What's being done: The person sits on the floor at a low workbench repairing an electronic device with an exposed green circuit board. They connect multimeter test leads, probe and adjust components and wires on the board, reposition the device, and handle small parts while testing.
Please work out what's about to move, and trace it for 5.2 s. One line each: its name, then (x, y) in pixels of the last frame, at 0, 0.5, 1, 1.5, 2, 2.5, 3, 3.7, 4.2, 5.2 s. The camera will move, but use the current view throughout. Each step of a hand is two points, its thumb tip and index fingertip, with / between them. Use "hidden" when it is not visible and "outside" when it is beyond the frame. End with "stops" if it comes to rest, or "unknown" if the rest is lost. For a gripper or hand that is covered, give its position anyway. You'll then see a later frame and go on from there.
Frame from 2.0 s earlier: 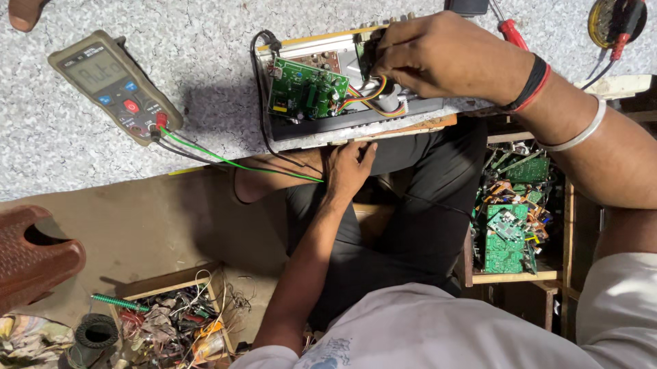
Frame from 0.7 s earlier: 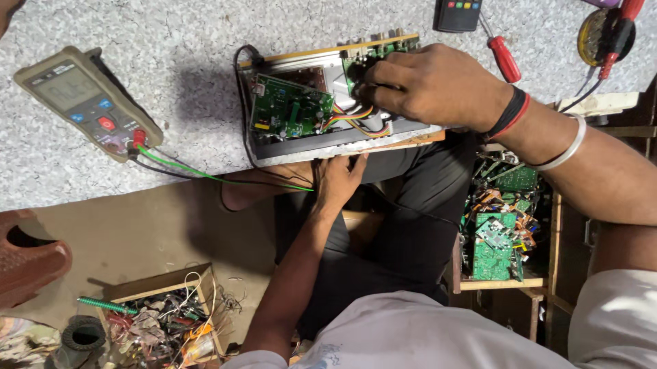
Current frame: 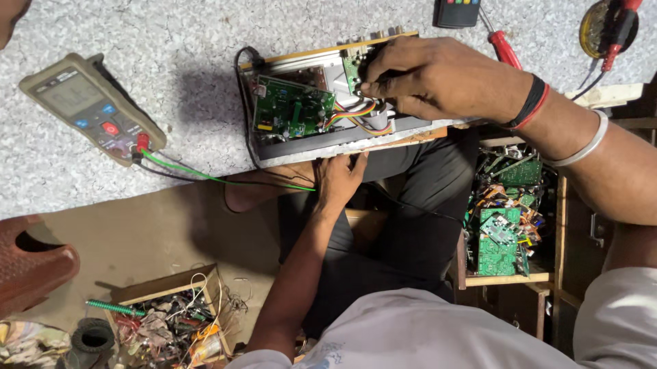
multicoloured wire harness with connector: (355, 113) (354, 102) (342, 90) (350, 100) (355, 110) (357, 114) (354, 117) (353, 113) (350, 106) (353, 112)
left hand: (366, 153)/(358, 150) (365, 149)/(361, 140) (364, 148)/(360, 137) (365, 149)/(360, 143) (365, 149)/(361, 142) (366, 149)/(360, 146) (367, 148)/(359, 145) (366, 149)/(358, 149) (365, 148)/(356, 147) (366, 147)/(360, 143)
right hand: (398, 105)/(368, 92) (384, 96)/(356, 71) (369, 74)/(362, 65) (372, 84)/(367, 72) (380, 99)/(377, 84) (381, 104)/(380, 89) (381, 107)/(364, 98) (381, 92)/(361, 86) (375, 90)/(354, 82) (381, 100)/(371, 94)

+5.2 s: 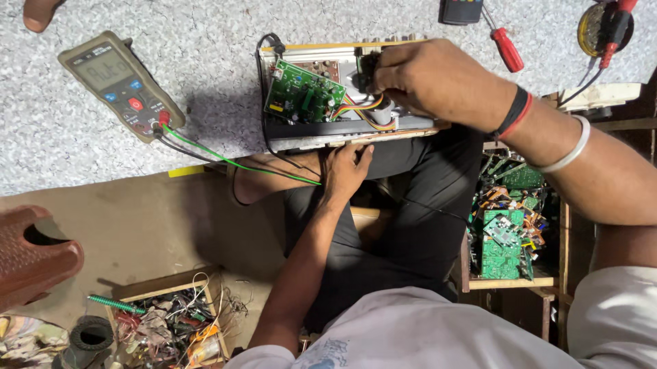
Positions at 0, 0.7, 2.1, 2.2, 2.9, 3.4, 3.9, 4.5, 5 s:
multicoloured wire harness with connector: (362, 106) (362, 105) (361, 99) (361, 99) (362, 106) (362, 105) (357, 89) stops
green and black multimeter test leads: (245, 167) (242, 163) (242, 168) (242, 168) (242, 168) (241, 169) (238, 156) (237, 149) (242, 153)
left hand: (372, 148)/(366, 144) (369, 148)/(362, 147) (371, 148)/(365, 143) (370, 149)/(365, 144) (369, 148)/(362, 144) (369, 150)/(364, 149) (368, 147)/(364, 138) (427, 208)/(421, 191) (396, 185)/(389, 181)
right hand: (389, 95)/(380, 89) (381, 91)/(391, 85) (382, 87)/(379, 74) (384, 90)/(379, 76) (390, 92)/(377, 84) (384, 92)/(375, 84) (423, 84)/(411, 64) (459, 192)/(458, 208) (550, 150)/(545, 144)

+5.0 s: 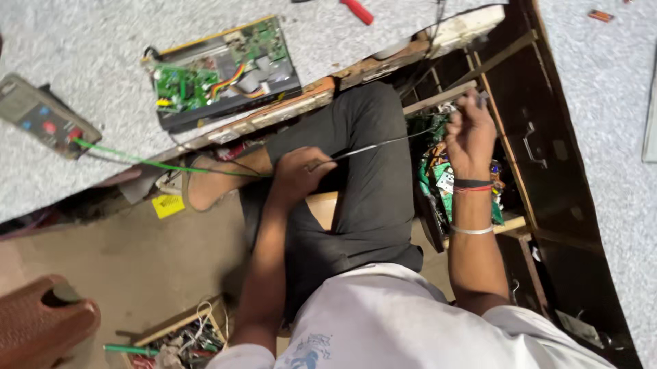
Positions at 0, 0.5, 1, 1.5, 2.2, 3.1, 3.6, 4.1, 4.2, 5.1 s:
black power cord plug: (467, 103) (446, 73) (446, 61) stops
left hand: (334, 166)/(328, 164) (334, 159)/(333, 147) (316, 148)/(316, 144) (315, 146)/(317, 143) (321, 149)/(320, 146) stops
right hand: (473, 98)/(468, 94) (451, 68)/(444, 89) (446, 51)/(434, 71) (464, 58)/(467, 54) (294, 85)/(304, 26) (310, 35)/(311, 19) (306, 40)/(308, 23) (305, 41)/(306, 26) stops

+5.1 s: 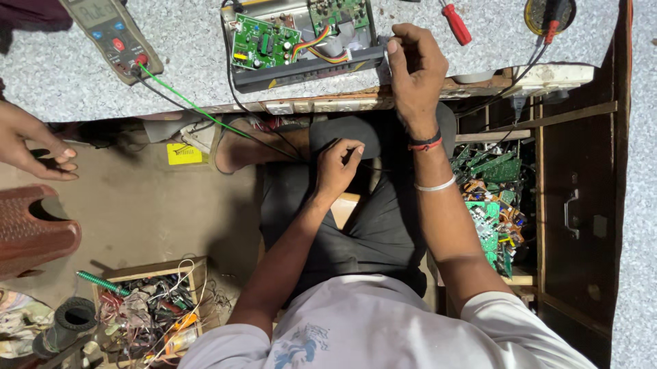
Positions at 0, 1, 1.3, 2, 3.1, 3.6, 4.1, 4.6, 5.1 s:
open set-top box: (304, 41) (304, 41) (304, 41) (305, 34) (325, 33) (325, 33) (323, 33) (324, 33) (324, 43)
left hand: (361, 149)/(360, 146) (317, 101)/(315, 94) (318, 99)/(316, 89) (289, 107)/(233, 86) (310, 81)/(248, 69) (313, 85)/(251, 73) (311, 83)/(249, 74) (309, 86)/(250, 78) (302, 93)/(251, 81)
right hand: (394, 42)/(397, 30) (373, 69)/(387, 42) (374, 68)/(386, 41) (375, 63)/(388, 40) (395, 51)/(411, 38) (394, 51)/(410, 39) (393, 52)/(409, 39) (392, 53)/(407, 39) (400, 46)/(411, 54)

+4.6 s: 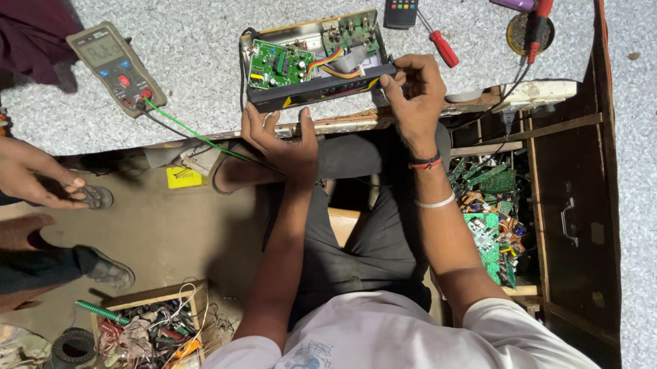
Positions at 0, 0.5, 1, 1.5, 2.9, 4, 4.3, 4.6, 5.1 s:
open set-top box: (319, 62) (319, 70) (326, 71) stops
left hand: (306, 110)/(250, 105) (300, 117)/(250, 108) (302, 121)/(254, 113) (306, 121)/(258, 113) (305, 122)/(255, 113) (302, 122)/(256, 112) (301, 120)/(255, 109) (299, 121)/(252, 110) (290, 123)/(242, 113)
right hand: (384, 77)/(398, 64) (391, 70)/(402, 77) (359, 47)/(360, 27) (365, 55)/(364, 37) (362, 57)/(360, 41) (364, 61)/(358, 36) (363, 56)/(359, 34) (405, 53)/(400, 37) (509, 123)/(505, 128)

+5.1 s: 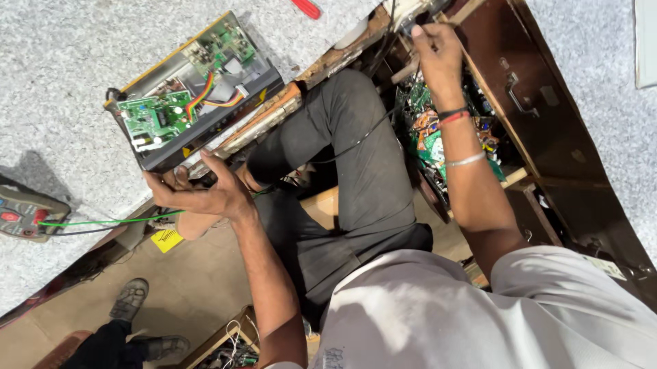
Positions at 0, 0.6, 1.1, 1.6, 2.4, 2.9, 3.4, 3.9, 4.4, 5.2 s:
green power supply circuit board: (158, 119) (158, 119) (158, 119) (172, 116) (172, 114) (168, 112) (167, 110) (170, 104) (168, 94) (165, 91)
black power cord plug: (410, 29) (396, 89) hidden hidden hidden hidden hidden hidden hidden hidden
grey ribbon cable: (224, 89) (224, 89) (224, 89) (231, 75) (226, 57) (229, 63) (229, 62) (229, 62) (228, 62) (222, 61)
left hand: (203, 153)/(146, 174) (209, 153)/(151, 170) (218, 113)/(163, 101) (271, 106)/(216, 66) (277, 90)/(213, 59) (278, 81)/(214, 49) (248, 104)/(175, 76) (245, 133)/(180, 102) (244, 123)/(183, 94) (191, 101)/(178, 89)
right hand: (417, 26)/(417, 33) (384, 89)/(392, 85) (283, 51)/(272, 33) (251, 57)/(235, 52) (247, 34)/(218, 27) (238, 48)/(213, 26) (230, 45)/(219, 27) (229, 44)/(222, 25) (224, 43)/(221, 25) (239, 32)/(210, 25)

